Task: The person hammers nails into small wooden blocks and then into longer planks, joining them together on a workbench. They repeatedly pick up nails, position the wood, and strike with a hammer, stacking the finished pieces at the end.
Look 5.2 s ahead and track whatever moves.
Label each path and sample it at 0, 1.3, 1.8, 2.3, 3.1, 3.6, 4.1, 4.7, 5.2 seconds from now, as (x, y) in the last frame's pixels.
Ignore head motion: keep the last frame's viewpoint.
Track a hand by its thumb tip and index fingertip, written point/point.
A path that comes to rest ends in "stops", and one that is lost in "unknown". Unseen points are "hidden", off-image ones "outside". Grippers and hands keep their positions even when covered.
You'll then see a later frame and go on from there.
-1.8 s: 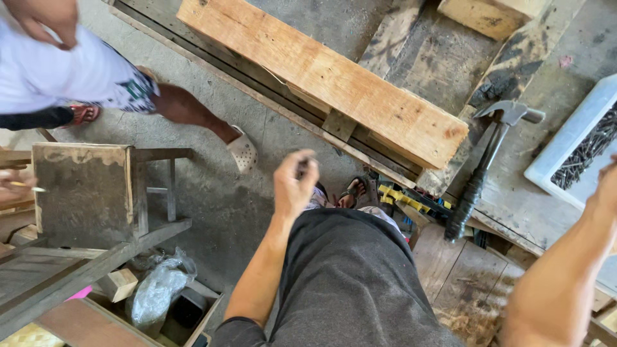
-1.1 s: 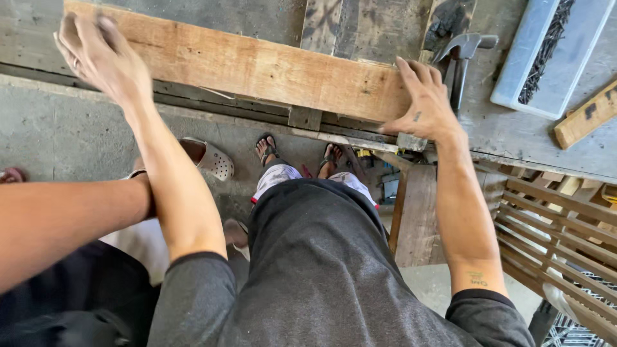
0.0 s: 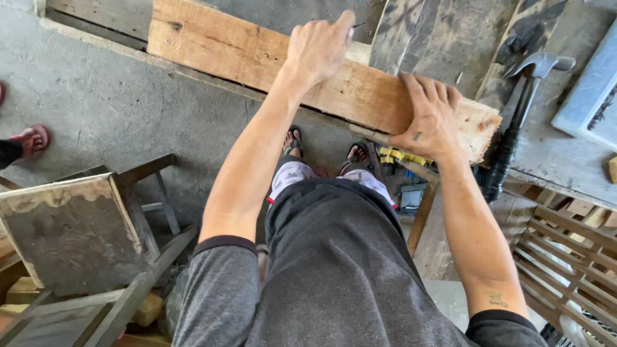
long wooden plank: (323, 82) (332, 85) (341, 89) (321, 87) (333, 83) (334, 88) (328, 88) (323, 86) (335, 91)
dark metal nail: (358, 26) (344, 48) (345, 44) (337, 48) (341, 47) (344, 46) (338, 51) (332, 52) (343, 53)
left hand: (348, 30)/(343, 28) (330, 53)/(328, 51) (334, 46)/(329, 48) (331, 48)/(322, 51) (335, 45)/(327, 45) (335, 47)/(332, 47) (332, 50)/(328, 48) (326, 51)/(320, 49) (333, 54)/(328, 53)
right hand: (388, 142)/(404, 71) (342, 129)/(364, 73) (304, 110)/(335, 69) (299, 110)/(325, 74) (328, 115)/(346, 110) (330, 119)/(346, 117) (326, 119)/(344, 117) (327, 125)/(340, 119) (342, 123)/(348, 123)

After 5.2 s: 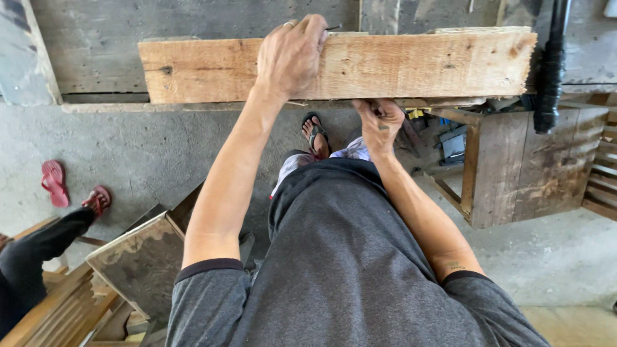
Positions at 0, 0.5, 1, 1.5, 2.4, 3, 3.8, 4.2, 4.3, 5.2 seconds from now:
long wooden plank: (337, 67) (332, 67) (330, 65) (322, 58) (322, 58) (322, 58) (320, 55) stops
claw hammer with black grip: (552, 60) (552, 60) (552, 60) (569, 23) outside (422, 126) (550, 170) (432, 134) (578, 174) outside
dark metal nail: (333, 27) (332, 26) (335, 65) (332, 66) (342, 63) (355, 64) (362, 69) stops
left hand: (322, 33)/(317, 34) (322, 28)/(317, 29) (341, 72)/(338, 63) (341, 75)/(337, 67) (347, 71)/(345, 60) (355, 70)/(359, 61) (331, 106)/(319, 14) (328, 105)/(318, 18) (330, 105)/(318, 18) (328, 98)/(319, 19)
right hand: (354, 98)/(360, 95) (352, 103)/(360, 90) (354, 95)/(354, 85) (520, 56)/(534, 41) outside (425, 140)/(438, 96) (508, 198)/(534, 148) (428, 150)/(440, 119) (432, 151)/(447, 124) (547, 205)/(552, 175)

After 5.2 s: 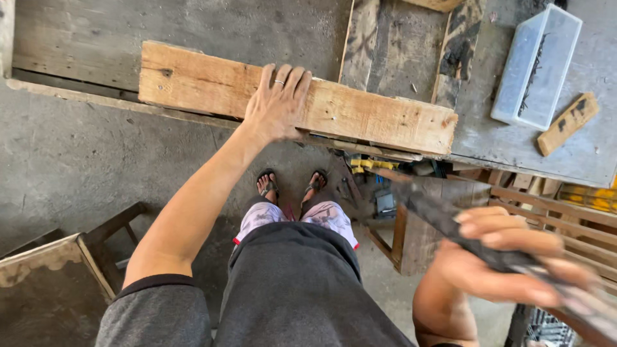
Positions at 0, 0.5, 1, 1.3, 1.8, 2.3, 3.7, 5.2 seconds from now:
claw hammer with black grip: (521, 265) (362, 162) (400, 226) (412, 238) (442, 245) (456, 231) (464, 209) (452, 158)
dark metal nail: hidden hidden hidden hidden hidden (517, 75) (384, 107) (390, 117)
left hand: (298, 138)/(303, 74) (300, 120)/(305, 65) (315, 126)/(308, 56) (470, 110)/(476, 94) (487, 94)/(486, 97) (520, 75)/(523, 73) (388, 109)/(381, 104) (393, 118)/(393, 113)
right hand: (471, 232)/(473, 212) (363, 179)/(375, 177) (391, 228)/(393, 233) (408, 239)/(402, 245) (439, 245)/(432, 253) (454, 230)/(447, 238) (460, 213)/(456, 218) (455, 169)/(458, 168)

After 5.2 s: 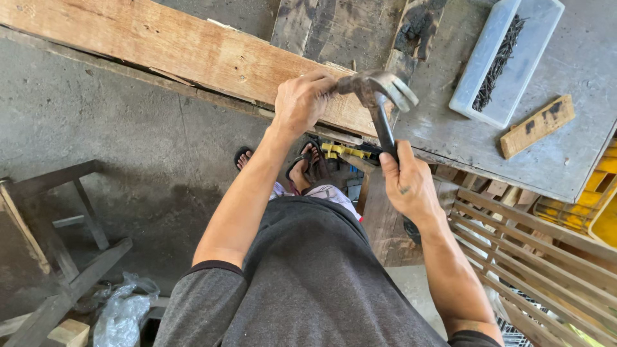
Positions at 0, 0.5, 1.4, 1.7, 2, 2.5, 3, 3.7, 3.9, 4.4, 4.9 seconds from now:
long wooden plank: (198, 53) (198, 53) (196, 51) (192, 49) (191, 47) (188, 48) (193, 44) (211, 52) stops
claw hammer with black grip: (388, 143) (407, 170) (473, 161) (440, 142) (387, 146) (376, 150) (377, 153) (383, 153) (383, 152) (382, 151) (376, 151)
dark metal nail: hidden hidden hidden hidden hidden hidden hidden (235, 177) (209, 155) (195, 71) (216, 35)
left hand: (336, 92)/(336, 87) (308, 91)/(327, 66) (300, 47)/(286, 48) (298, 47)/(287, 48) (296, 51)/(288, 52) (298, 46)/(291, 49) (305, 45)/(298, 46) (230, 162)/(233, 153) (199, 148)/(197, 138) (184, 60)/(178, 48) (217, 36)/(214, 28)
right hand: (387, 155)/(395, 155) (406, 177)/(399, 174) (411, 165)/(418, 158) (434, 173)/(432, 165) (383, 152)/(391, 155) (388, 164)/(396, 161) (382, 166)/(391, 164) (374, 157)/(378, 163) (376, 159)/(378, 163) (378, 154)/(376, 161) (369, 155)/(364, 161)

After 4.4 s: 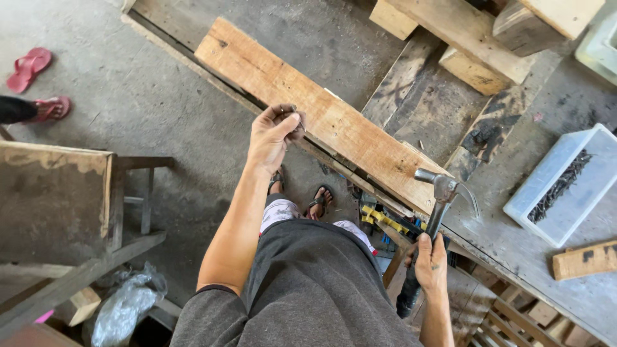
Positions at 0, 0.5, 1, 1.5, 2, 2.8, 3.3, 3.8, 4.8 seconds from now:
claw hammer with black grip: (429, 233) (426, 231) (365, 157) (368, 162) (372, 165) (468, 250) (375, 177) (370, 180) (348, 160)
dark metal nail: (297, 122) (322, 102) (328, 114) (336, 116) hidden hidden hidden hidden hidden
dark metal nail: hidden hidden hidden hidden hidden (298, 68) (258, 64) (191, 80) (232, 47)
left hand: (296, 115)/(294, 105) (325, 104)/(325, 98) (332, 112)/(333, 105) (300, 75)/(307, 70) (302, 80)/(308, 78) (309, 81)/(313, 80) (283, 75)/(282, 63) (206, 92)/(206, 89) (253, 59)/(252, 55)
right hand: (424, 234)/(420, 241) (420, 233)/(412, 236) (363, 167)/(372, 173) (366, 167)/(381, 171) (369, 170)/(376, 176) (432, 229)/(435, 200) (366, 181)/(377, 188) (358, 180)/(365, 189) (342, 158)/(348, 146)

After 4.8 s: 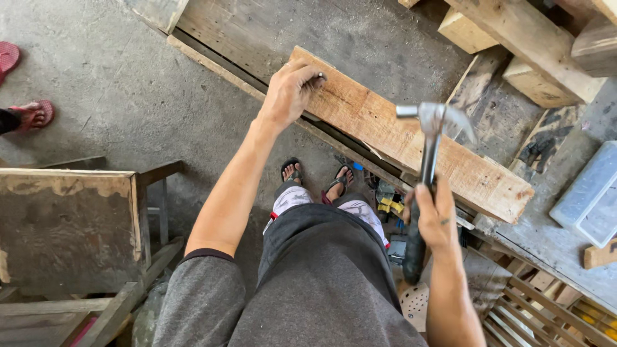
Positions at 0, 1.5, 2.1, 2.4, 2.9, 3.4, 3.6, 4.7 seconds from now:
long wooden plank: (403, 135) (403, 135) (397, 133) (398, 130) (393, 129) (395, 134) (397, 134) (390, 128)
claw hammer with black grip: (424, 183) (385, 141) (370, 141) (539, 205) (497, 147) (527, 205) (465, 182) (411, 118)
dark metal nail: (317, 77) (324, 86) stops
left hand: (319, 78)/(318, 74) (326, 87)/(324, 83) (295, 62)/(291, 42) (297, 63)/(296, 43) (297, 63)/(297, 43) (337, 68)/(332, 51) (346, 77)/(335, 73) (326, 44)/(316, 55)
right hand: (420, 183)/(421, 167) (381, 162)/(406, 130) (368, 163)/(389, 134) (494, 211)/(488, 187) (472, 175)/(508, 147) (501, 222)/(569, 202) (445, 203)/(489, 174) (410, 116)/(420, 76)

